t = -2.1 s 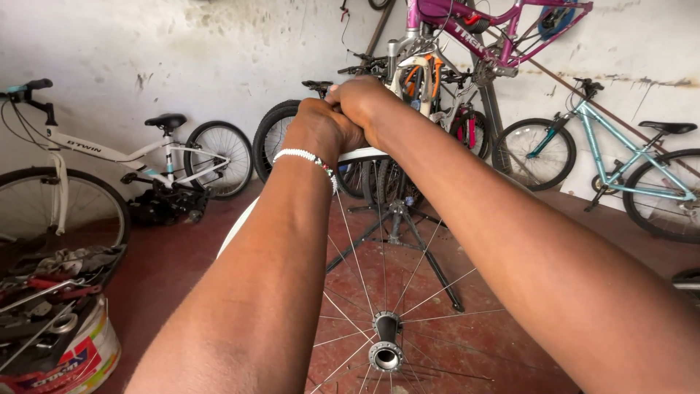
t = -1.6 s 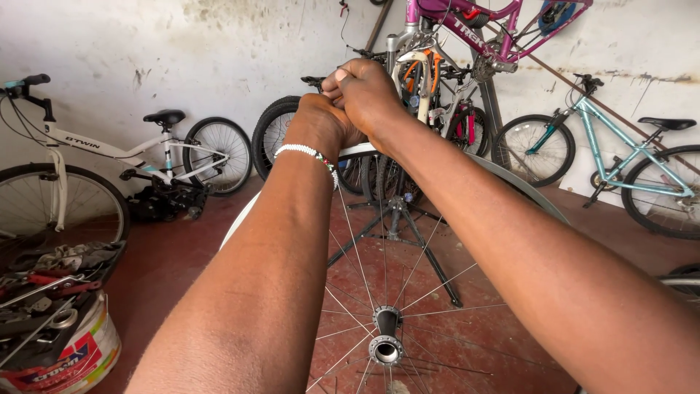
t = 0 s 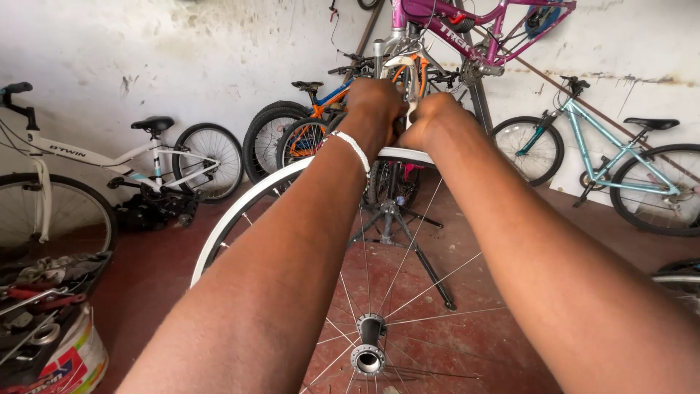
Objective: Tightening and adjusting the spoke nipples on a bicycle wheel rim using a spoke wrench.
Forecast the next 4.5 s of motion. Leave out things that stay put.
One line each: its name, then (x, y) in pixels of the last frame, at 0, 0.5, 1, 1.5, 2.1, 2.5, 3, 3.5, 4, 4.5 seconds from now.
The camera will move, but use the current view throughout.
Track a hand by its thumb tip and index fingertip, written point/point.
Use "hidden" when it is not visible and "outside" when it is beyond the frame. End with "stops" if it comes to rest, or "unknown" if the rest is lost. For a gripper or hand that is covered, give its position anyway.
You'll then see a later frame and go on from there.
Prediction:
silver-rimmed spoked bicycle wheel without tire: (370, 341) (367, 343) (366, 338) (360, 338) (371, 336) (371, 346) (389, 342) (373, 350) stops
left hand: (399, 101)/(391, 113) (458, 77)/(440, 100) (326, 119)/(309, 156) (349, 119)/(333, 145) (441, 152)/(429, 145) (444, 176)/(428, 185) (416, 160)/(419, 165) (390, 174)/(401, 182) (390, 175)/(385, 179) (394, 176)/(393, 183)
right hand: (397, 107)/(398, 111) (416, 111)/(411, 111) (403, 100)/(420, 99) (416, 106)/(431, 113) (418, 134)/(425, 141) (419, 129)/(423, 143) (390, 96)/(400, 115) (379, 146)/(393, 146) (375, 154)/(380, 160) (370, 156)/(384, 155)

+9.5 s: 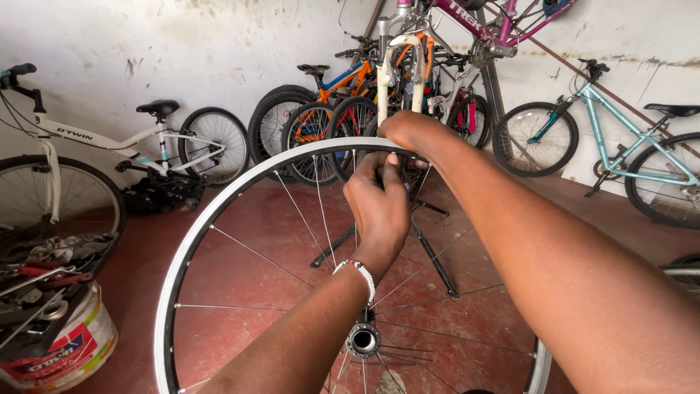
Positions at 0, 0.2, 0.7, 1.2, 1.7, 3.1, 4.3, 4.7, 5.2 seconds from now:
left hand: (389, 163)/(398, 166) (390, 159)/(398, 165) (387, 159)/(396, 159) (396, 156)/(403, 159) (395, 154)/(400, 158) (393, 157)/(394, 160) (393, 151)/(394, 153) (399, 158)/(402, 160) (395, 152)/(404, 156)
right hand: (379, 136)/(389, 144) (380, 133)/(390, 141) (378, 133)/(390, 138) (378, 132)/(389, 140) (382, 133)/(392, 137) (377, 133)/(385, 137) (380, 126)/(393, 129) stops

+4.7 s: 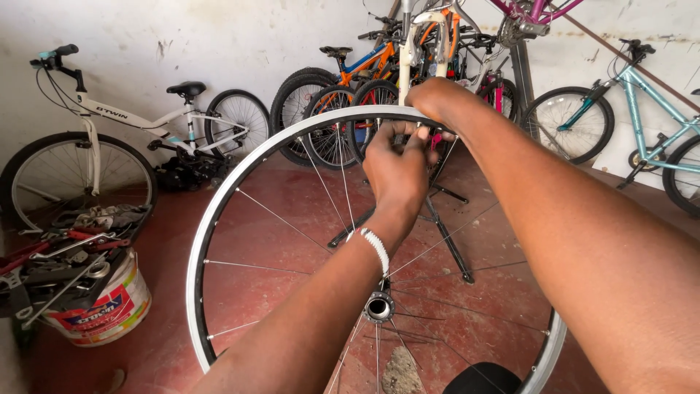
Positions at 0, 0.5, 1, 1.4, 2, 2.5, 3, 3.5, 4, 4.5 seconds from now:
left hand: (419, 133)/(421, 136) (415, 127)/(423, 132) (416, 129)/(419, 132) (417, 130)/(423, 138) (418, 126)/(428, 134) (418, 129)/(424, 129) (424, 126)/(431, 133) (427, 124)/(429, 132) (425, 126)/(424, 132) (415, 154)/(436, 159)
right hand: (404, 106)/(416, 114) (403, 103)/(418, 108) (405, 102)/(416, 110) (402, 105)/(413, 113) (406, 103)/(421, 107) (411, 101)/(421, 107) (411, 100)/(424, 105) (411, 98)/(427, 100) (409, 101)/(419, 105) (417, 101)/(425, 104)

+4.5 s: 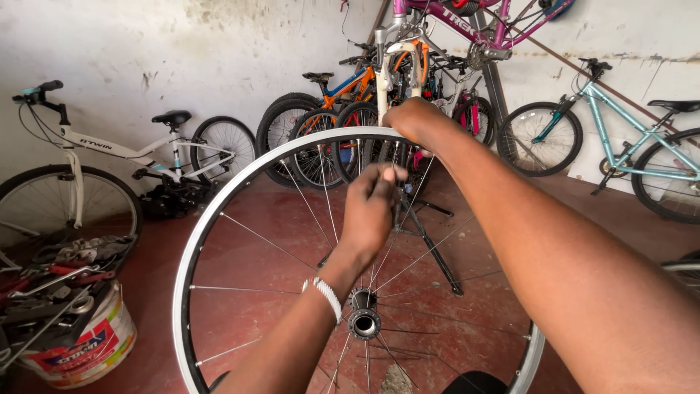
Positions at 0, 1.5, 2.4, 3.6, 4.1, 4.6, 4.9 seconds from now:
left hand: (388, 174)/(408, 178) (386, 214)/(404, 217) (385, 215)/(403, 213) (384, 215)/(404, 221) (384, 215)/(404, 223) (386, 214)/(405, 226) (385, 215)/(404, 229)
right hand: (389, 124)/(397, 126) (392, 136)/(398, 144) (392, 134)/(393, 141) (393, 136)/(395, 141) (395, 135)/(392, 141) (396, 136)/(392, 143) (391, 140)/(392, 147)

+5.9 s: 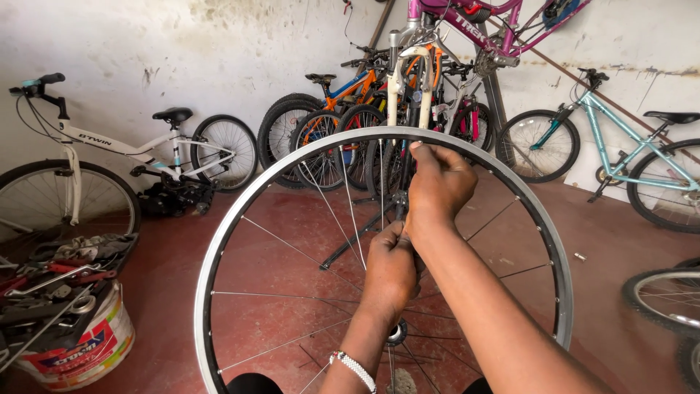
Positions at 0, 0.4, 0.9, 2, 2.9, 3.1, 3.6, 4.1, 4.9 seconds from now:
left hand: (405, 225)/(426, 244) (405, 228)/(425, 243) (404, 226)/(425, 244) (407, 227)/(427, 245) (416, 242)/(412, 253) (419, 246)/(414, 258) (398, 256)/(391, 254) (360, 141)/(358, 156) (373, 142)/(382, 149)
right hand: (418, 144)/(422, 149) (416, 145)/(419, 152) (413, 145)/(418, 150) (420, 159)/(420, 158) (348, 190)/(379, 169) (336, 197)/(351, 213) (355, 194)/(356, 218) (369, 187)/(358, 205) (378, 194)/(379, 218)

